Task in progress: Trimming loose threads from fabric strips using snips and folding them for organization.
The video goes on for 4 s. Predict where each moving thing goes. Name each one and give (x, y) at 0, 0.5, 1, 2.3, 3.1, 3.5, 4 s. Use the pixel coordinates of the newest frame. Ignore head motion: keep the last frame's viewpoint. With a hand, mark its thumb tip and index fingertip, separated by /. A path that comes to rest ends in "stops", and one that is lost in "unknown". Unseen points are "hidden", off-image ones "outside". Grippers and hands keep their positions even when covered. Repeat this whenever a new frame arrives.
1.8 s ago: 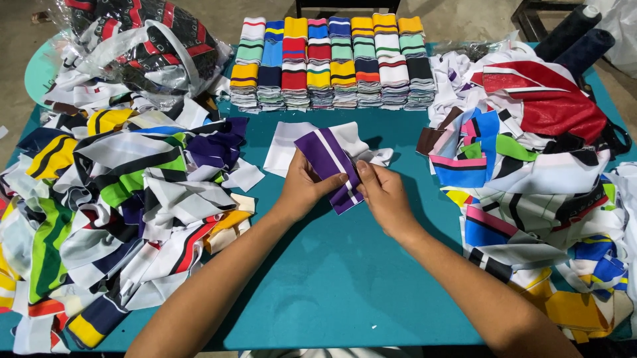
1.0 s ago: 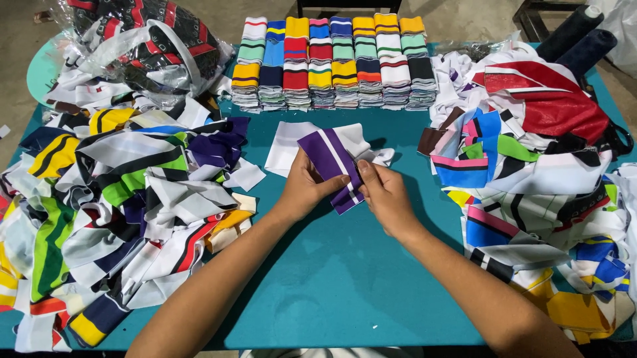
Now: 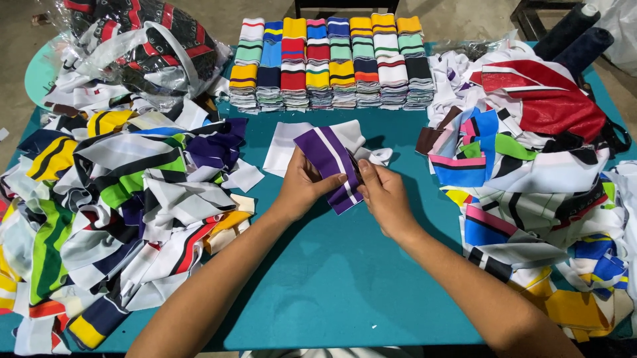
purple and white fabric strip: (326, 161) (331, 163) (327, 159) (410, 157) (342, 178) (344, 178) (330, 171)
red and green thread snips: (357, 171) (359, 172) (362, 170) (473, 119) (388, 160) stops
left hand: (344, 180)/(326, 142) (349, 187)/(333, 146) (341, 178)/(323, 143) (272, 133)/(267, 146) (347, 169)/(337, 191) (358, 184)/(362, 179) (340, 160)/(343, 165)
right hand: (362, 160)/(362, 189) (362, 160)/(363, 188) (369, 155)/(363, 185) (448, 135)/(457, 131) (367, 181)/(367, 163) (367, 174)/(368, 167) (367, 171)/(376, 172)

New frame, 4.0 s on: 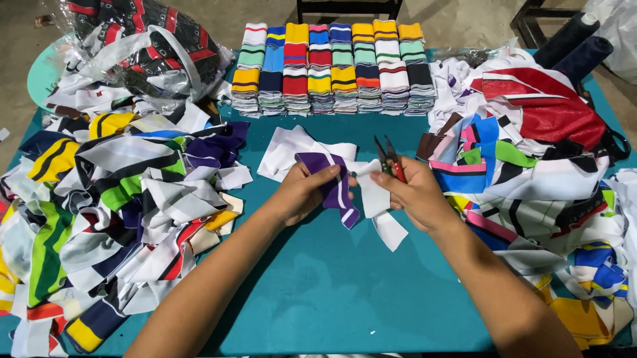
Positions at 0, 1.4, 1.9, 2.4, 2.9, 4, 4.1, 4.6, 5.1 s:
red and green thread snips: (390, 163) (362, 176) (362, 177) (362, 177) (362, 176) (363, 175) stops
left hand: (343, 163)/(346, 168) (350, 180)/(345, 162) (353, 183)/(347, 165) (351, 183)/(344, 165) (354, 189)/(348, 168) (352, 189)/(344, 161) (353, 189)/(346, 162) (355, 193)/(349, 159) (355, 196)/(349, 156)
right hand: (370, 174)/(380, 175) (366, 170)/(366, 203) (366, 171)/(366, 199) (364, 170)/(367, 201) (365, 170)/(365, 201) (368, 169)/(367, 198) stops

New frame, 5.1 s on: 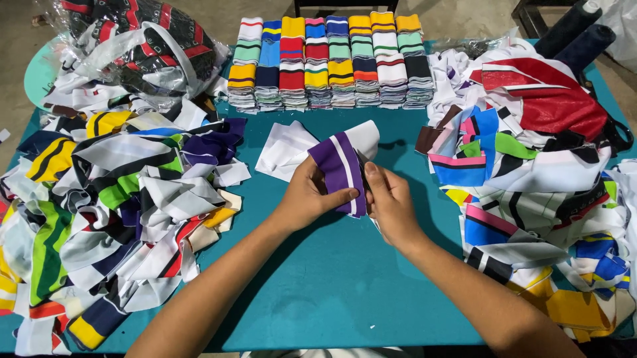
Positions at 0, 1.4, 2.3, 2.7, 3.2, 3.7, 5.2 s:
red and green thread snips: (364, 170) (364, 172) (367, 172) (367, 172) (367, 171) (367, 173) (396, 157)
left hand: (352, 192)/(346, 151) (354, 196)/(349, 155) (353, 203)/(354, 169) (353, 204)/(355, 172) (352, 202)/(355, 169) (353, 203)/(358, 168) (357, 212)/(359, 168)
right hand: (367, 162)/(362, 191) (368, 163)/(362, 191) (371, 160)/(368, 191) (370, 161)/(368, 191) (371, 161)/(365, 188) (371, 160)/(360, 186) (377, 160)/(374, 158)

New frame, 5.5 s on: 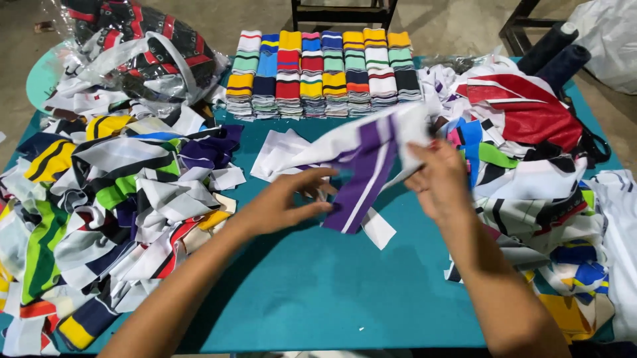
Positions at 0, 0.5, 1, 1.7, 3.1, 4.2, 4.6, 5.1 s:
purple and white fabric strip: (366, 159) (464, 120) (361, 129) (357, 161) (327, 152) (333, 145) (327, 164) (338, 158)
red and green thread snips: (436, 137) (518, 130) (414, 125) (403, 115) (404, 121) (392, 132) (358, 139) (385, 125)
left hand: (331, 209)/(335, 173) (222, 191)/(231, 176) (354, 145)/(371, 182) (353, 129)/(357, 153) (317, 131)/(328, 131) (333, 106)/(316, 148) (329, 121)/(312, 159) (353, 132)/(347, 155)
right hand: (409, 143)/(421, 146) (495, 120)/(496, 131) (385, 132)/(386, 138) (376, 136)/(379, 140) (377, 141)/(372, 132) (366, 139)/(366, 122) (349, 157)/(350, 156) (369, 133)/(366, 124)

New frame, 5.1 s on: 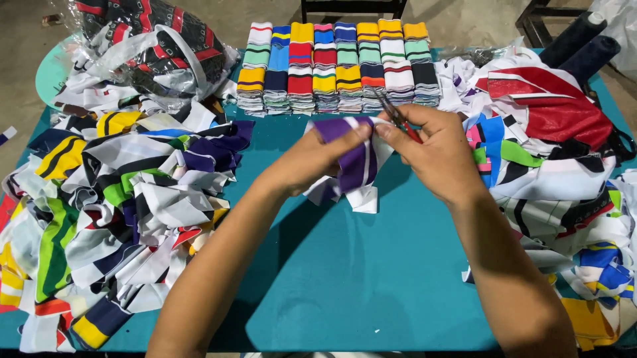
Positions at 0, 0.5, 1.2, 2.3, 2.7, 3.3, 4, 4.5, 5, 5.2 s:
purple and white fabric strip: (350, 154) (325, 135) (319, 112) (337, 120) (336, 119) (336, 120) (337, 122) (339, 126) stops
red and green thread snips: (399, 119) (374, 133) (365, 140) stops
left hand: (367, 127)/(359, 151) (322, 94)/(327, 101) (338, 116)/(328, 91) (360, 144)/(355, 113) (359, 149)/(353, 119) (356, 152)/(352, 118) (359, 155)/(354, 122) (362, 162)/(360, 124) stops
right hand: (382, 128)/(379, 118) (389, 115)/(369, 150) (377, 122)/(358, 159) (376, 127)/(358, 159) (376, 130)/(356, 159) (377, 132)/(356, 162) (377, 133)/(358, 163) (379, 134)/(361, 164) stops

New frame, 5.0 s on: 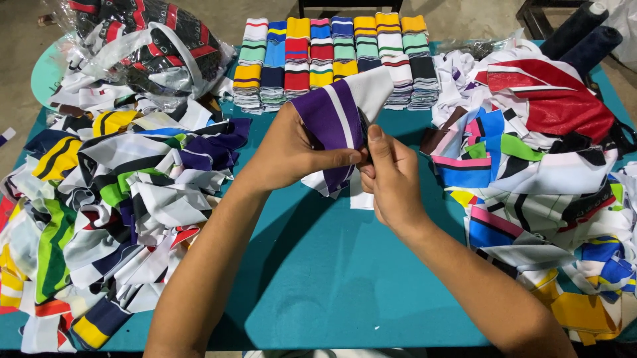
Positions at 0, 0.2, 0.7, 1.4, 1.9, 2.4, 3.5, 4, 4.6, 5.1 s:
purple and white fabric strip: (337, 119) (339, 121) (339, 123) (343, 127) (345, 131) (345, 133) (335, 122) (350, 152) (340, 156) (347, 182)
red and green thread snips: (366, 138) (367, 138) (367, 137) (369, 134) (372, 135) (371, 136) (425, 95) (410, 102) (379, 166) (385, 170)
left hand: (362, 156)/(358, 118) (363, 159)/(360, 122) (362, 162)/(357, 128) (365, 165)/(363, 132) (365, 169)/(362, 136) (364, 170)/(359, 132) (355, 172)/(355, 99) (364, 182)/(365, 163) (326, 111)/(338, 113) (301, 142)/(339, 154)
right hand: (376, 129)/(360, 159) (378, 128)/(364, 160) (379, 127)/(364, 159) (380, 125)/(367, 159) (379, 123)/(369, 160) (380, 124)/(371, 160) (391, 107)/(395, 100) (385, 133)/(387, 122) (392, 190)/(355, 168) (389, 198)/(378, 185)

